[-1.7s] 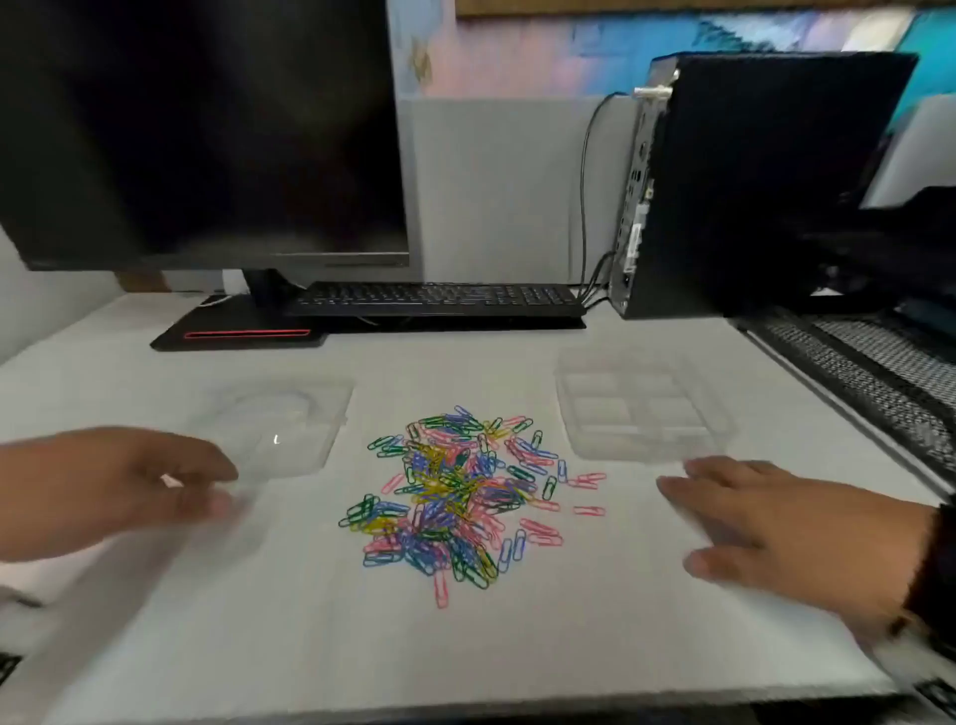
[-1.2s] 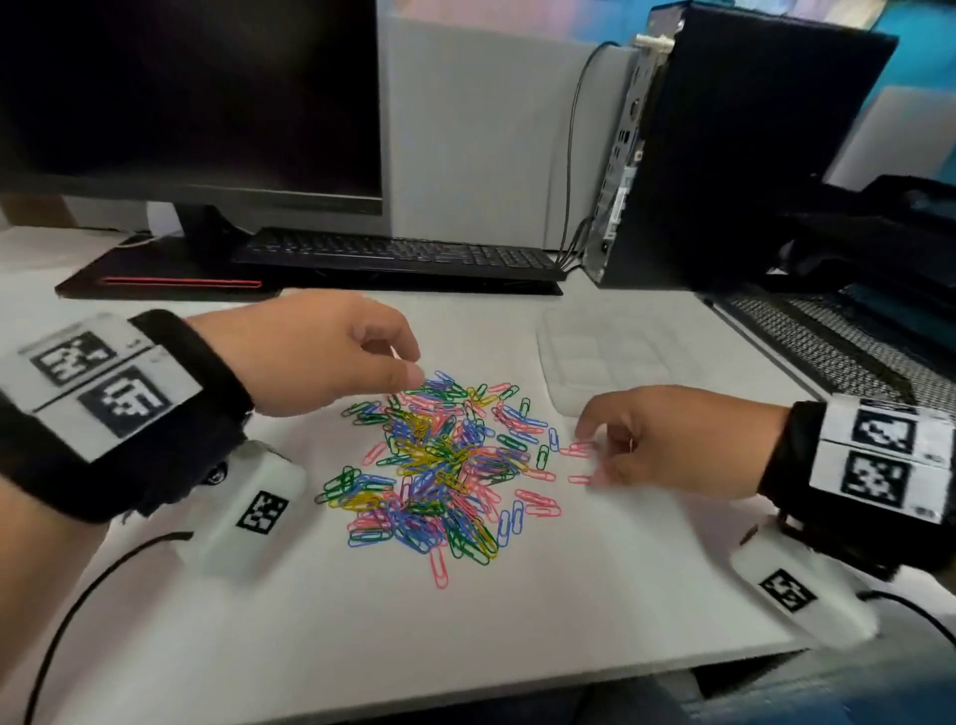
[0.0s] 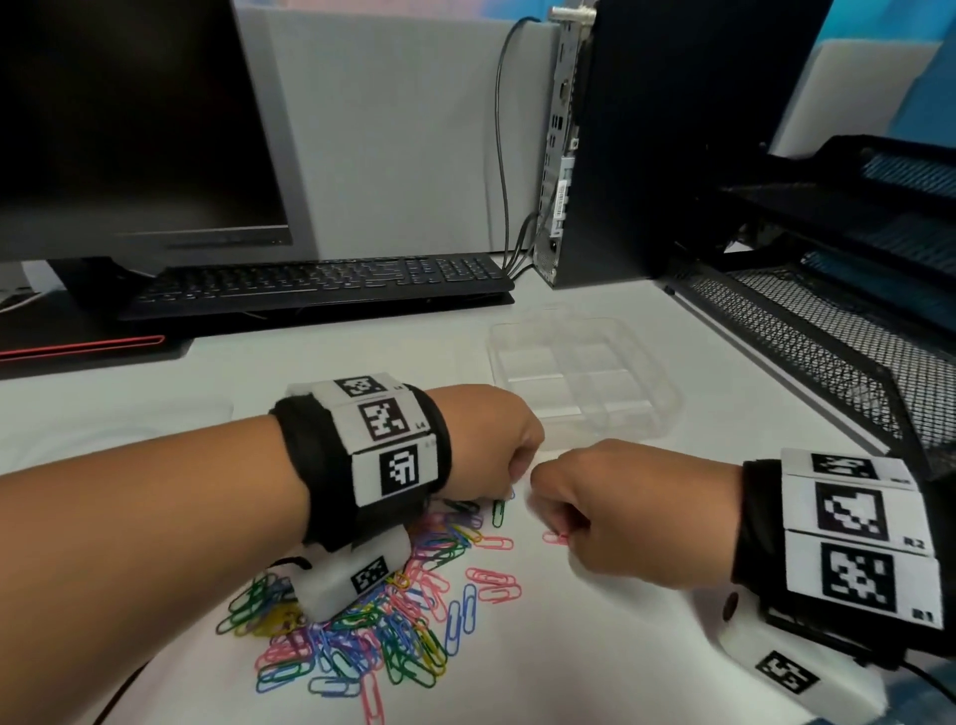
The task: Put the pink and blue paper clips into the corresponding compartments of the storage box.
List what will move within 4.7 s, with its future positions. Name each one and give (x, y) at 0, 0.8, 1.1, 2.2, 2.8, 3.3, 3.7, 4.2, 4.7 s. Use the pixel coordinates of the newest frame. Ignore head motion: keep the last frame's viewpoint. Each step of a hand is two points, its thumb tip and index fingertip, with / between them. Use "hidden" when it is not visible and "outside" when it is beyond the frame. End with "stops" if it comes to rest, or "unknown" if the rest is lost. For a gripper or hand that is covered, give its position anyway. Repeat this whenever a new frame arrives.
pair of pink paper clips: hidden (575, 393) (544, 415) stops
pink paper clip: (556, 538) (556, 538) (556, 538) (560, 371) hidden hidden hidden hidden hidden
blue paper clip: hidden hidden (492, 464) (541, 368) stops
green paper clip: hidden hidden hidden (483, 447) (469, 402) (458, 364) (511, 332) (514, 347) (514, 347)
left hand: (519, 478)/(522, 470) (475, 474)/(484, 479) (466, 466)/(491, 456) (485, 444)/(457, 424) (475, 442)/(471, 430) (465, 353)/(476, 346) (513, 320)/(526, 314) (435, 370)/(440, 376) (454, 449)/(456, 439)
right hand: (579, 518)/(579, 523) (570, 384)/(570, 374) (572, 505)/(568, 494) (562, 359)/(553, 361) (488, 478)/(488, 461) (480, 448)/(476, 453) (497, 476)/(487, 477) (477, 445)/(453, 435) (476, 457)/(480, 463)

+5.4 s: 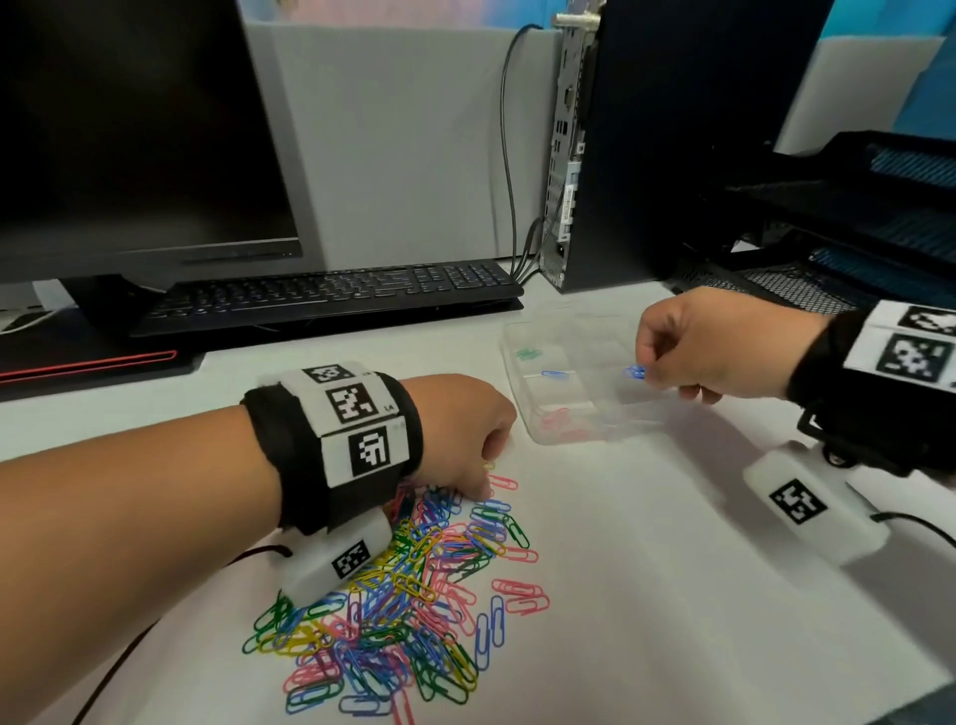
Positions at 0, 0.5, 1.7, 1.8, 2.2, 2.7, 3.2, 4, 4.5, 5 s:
clear plastic storage box: (590, 378) (590, 378) (590, 378) (590, 378) (590, 378) (590, 378) (590, 378) (596, 448) (592, 435) (592, 435)
blue paper clip: (554, 374) (554, 374) (554, 374) (554, 374) (554, 374) (554, 374) (554, 374) (554, 374) (557, 396) (561, 421)
blue paper clip: (638, 372) hidden hidden hidden hidden hidden (675, 484) stops
pink paper clip: (502, 483) (502, 483) (502, 483) (502, 483) (502, 483) (560, 363) (563, 408) hidden hidden hidden
left hand: (495, 491)/(492, 454) (479, 465)/(481, 448) (477, 481)/(484, 473) (479, 484)/(486, 477) (485, 469)/(486, 468) (547, 373)/(550, 365) (548, 367)/(560, 361) (547, 428)/(560, 426) (550, 414)/(543, 426) (568, 406)/(563, 413)
right hand: (652, 376)/(648, 374) (581, 419)/(571, 426) (513, 483)/(520, 476) (517, 491)/(524, 484) (593, 371)/(584, 373) (639, 368)/(626, 377) (728, 357)/(702, 364) (719, 483)/(686, 499) (744, 483)/(692, 488) (760, 431)/(715, 435)

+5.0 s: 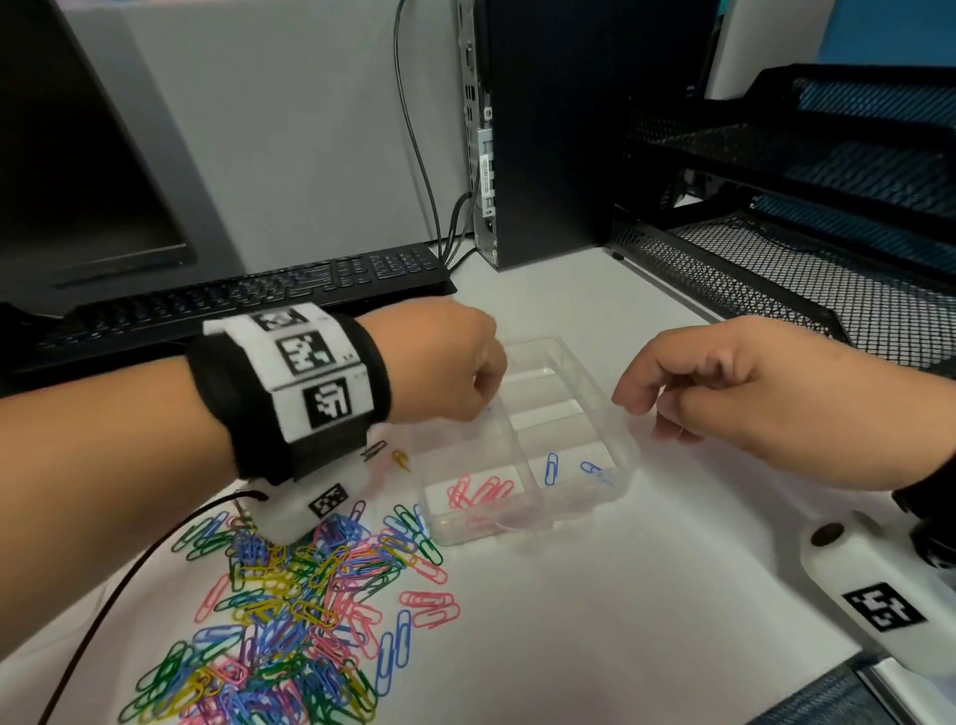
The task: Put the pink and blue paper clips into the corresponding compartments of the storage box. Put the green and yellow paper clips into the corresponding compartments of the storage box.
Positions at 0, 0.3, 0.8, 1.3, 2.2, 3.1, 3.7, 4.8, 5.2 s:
small bunch of pink paper clips: (430, 608) (430, 608) (430, 608) (421, 580) (449, 552) (477, 479) hidden hidden hidden
blue paper clip: hidden hidden hidden hidden hidden hidden hidden (425, 476) (492, 390)
yellow paper clip: hidden hidden hidden hidden hidden hidden hidden (414, 481) (462, 373)
left hand: (481, 395)/(478, 404) (542, 354)/(560, 361) (361, 538)/(351, 532) (330, 542)/(314, 549) (256, 474)/(259, 483) (305, 509)/(289, 501) (347, 523)/(342, 506) (368, 476)/(379, 467) (482, 406)/(464, 382)
right hand: (668, 403)/(617, 413) (593, 476)/(582, 478) (470, 575)/(477, 551) (405, 579)/(415, 559) (436, 567)/(461, 552) (512, 409)/(504, 409) (387, 531)/(418, 518) (425, 482)/(401, 467) (474, 379)/(476, 363)

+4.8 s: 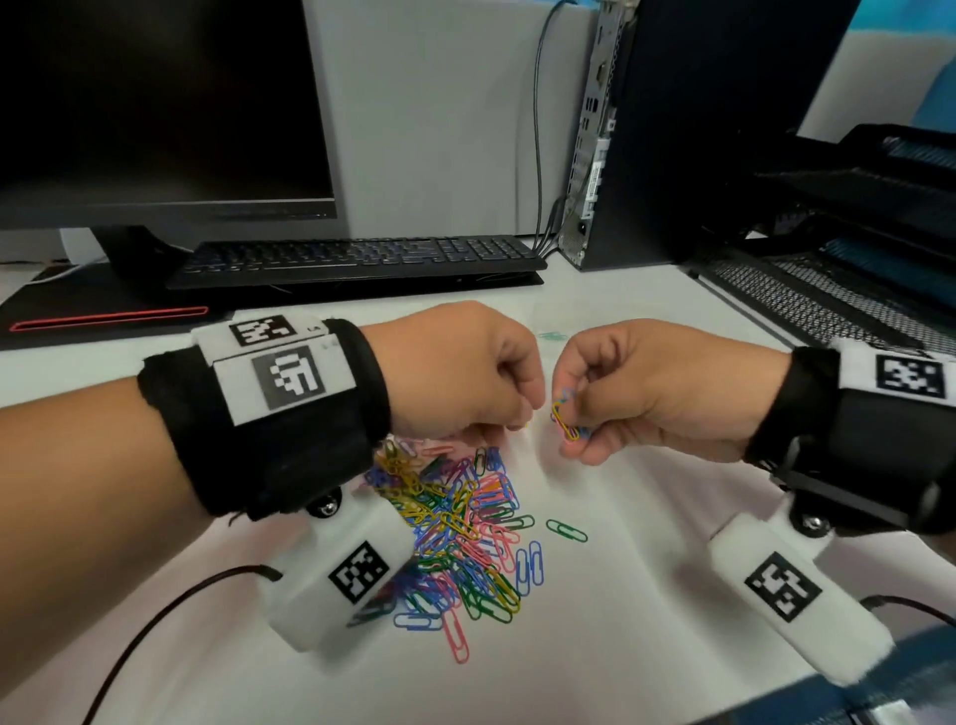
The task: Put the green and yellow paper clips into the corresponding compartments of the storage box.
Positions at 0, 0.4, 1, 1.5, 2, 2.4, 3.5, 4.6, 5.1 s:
blue paper clip: (574, 419) (639, 355) (622, 311) (618, 253) (625, 271) (621, 280) (626, 313) (702, 376) (757, 363)
yellow paper clip: (563, 422) (607, 339) (605, 308) (605, 289) (606, 271) (597, 280) hidden hidden hidden
pink paper clip: hidden hidden (616, 331) (615, 274) (624, 290) (624, 303) (620, 347) hidden hidden
left hand: (519, 413)/(531, 406) (626, 369)/(608, 347) (599, 318)/(621, 310) (605, 262)/(611, 245) (590, 269)/(610, 257) (576, 283)/(606, 271) (610, 331)/(620, 308) (665, 426)/(661, 418) unknown
right hand: (568, 426)/(558, 406) (622, 344)/(632, 329) (622, 325)/(636, 302) (614, 276)/(629, 250) (626, 289)/(639, 265) (624, 299)/(635, 276) (625, 326)/(638, 301) (702, 399)/(710, 374) (766, 382)/(762, 361)

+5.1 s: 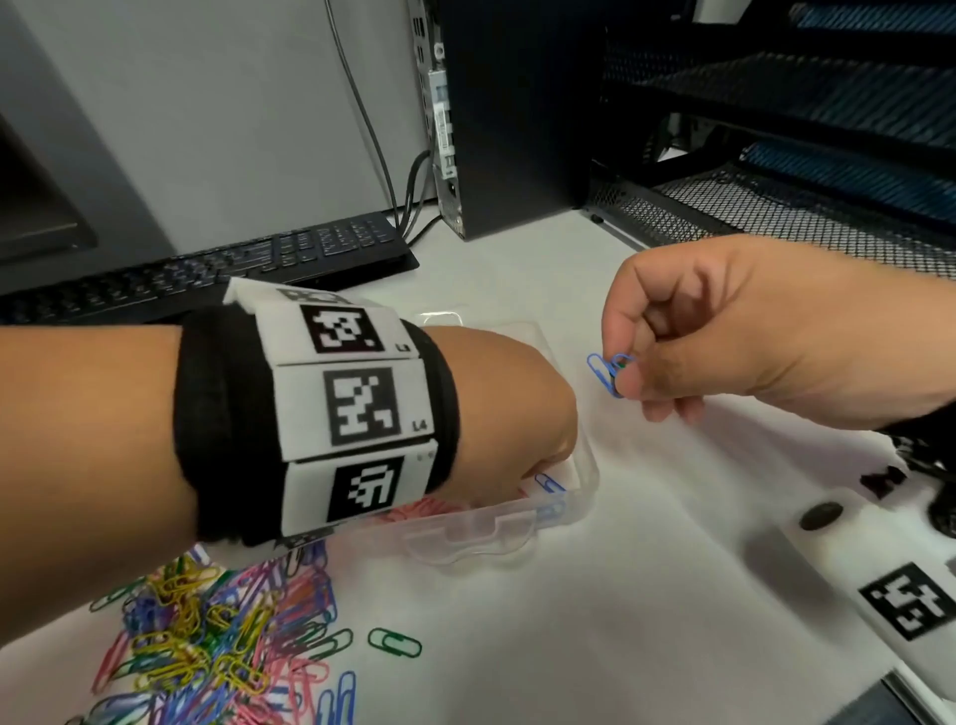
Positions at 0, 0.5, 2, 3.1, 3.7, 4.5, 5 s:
blue paper clip: (606, 372) (626, 380) (470, 506) hidden hidden hidden hidden
green paper clip: hidden hidden hidden (530, 472) (539, 472) (544, 452) (538, 454)
right hand: (621, 398)/(614, 368) (638, 400)/(629, 373) (533, 584)/(494, 558) (551, 438)/(554, 472) (626, 441)/(571, 436) (655, 462)/(606, 450) (678, 441)/(623, 421)

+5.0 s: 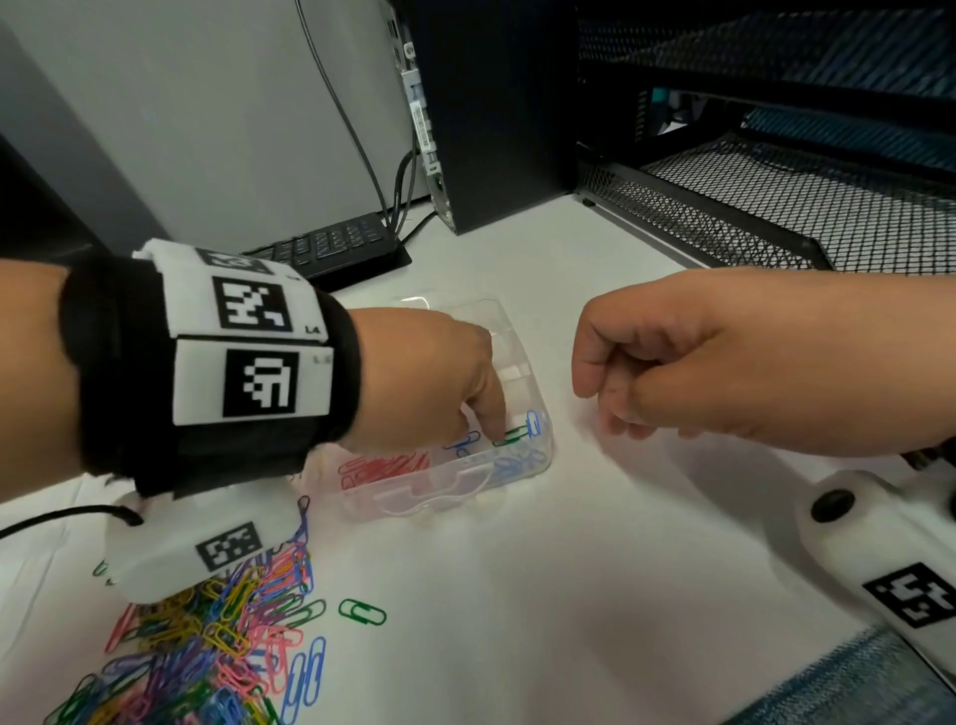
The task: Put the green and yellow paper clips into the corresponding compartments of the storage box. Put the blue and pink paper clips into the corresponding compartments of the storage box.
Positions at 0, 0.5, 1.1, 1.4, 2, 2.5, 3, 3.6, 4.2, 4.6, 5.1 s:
clear plastic storage box: (441, 411) (441, 411) (441, 411) (441, 411) (441, 411) (441, 411) (425, 410) (393, 436) (81, 601) stops
green paper clip: (374, 369) (374, 369) (374, 369) (374, 369) (374, 369) (374, 369) (368, 386) (373, 428) (269, 485) (269, 485) hidden
yellow paper clip: (379, 425) (379, 425) (379, 425) (379, 425) (379, 425) (379, 425) (393, 432) (417, 460) (322, 517) (322, 517) hidden
green paper clip: (512, 437) (525, 431) (462, 381) (429, 355) (360, 300) (358, 386) (338, 401) (366, 446) (294, 487) (294, 487) hidden
tangled bunch of coloured paper clips: hidden hidden hidden hidden hidden hidden hidden (201, 642) (180, 662) (214, 639) (254, 596)
left hand: (472, 420)/(517, 436) (517, 422)/(522, 417) (495, 410)/(503, 424) (488, 406)/(497, 424) (347, 304)/(347, 293) (290, 309)/(318, 310) (197, 507)/(218, 488) (135, 594)/(171, 550) (136, 718)/(194, 618) (185, 686)/(168, 640) (174, 595)/(180, 601)
right hand: (611, 413)/(561, 396) (634, 406)/(567, 388) (648, 412)/(609, 402) (645, 415)/(606, 399) (594, 417)/(552, 393) (486, 474)/(432, 431) (475, 482)/(487, 440) (481, 529)/(493, 508) outside/(166, 684) (207, 647)/(206, 627) (255, 583)/(227, 595)

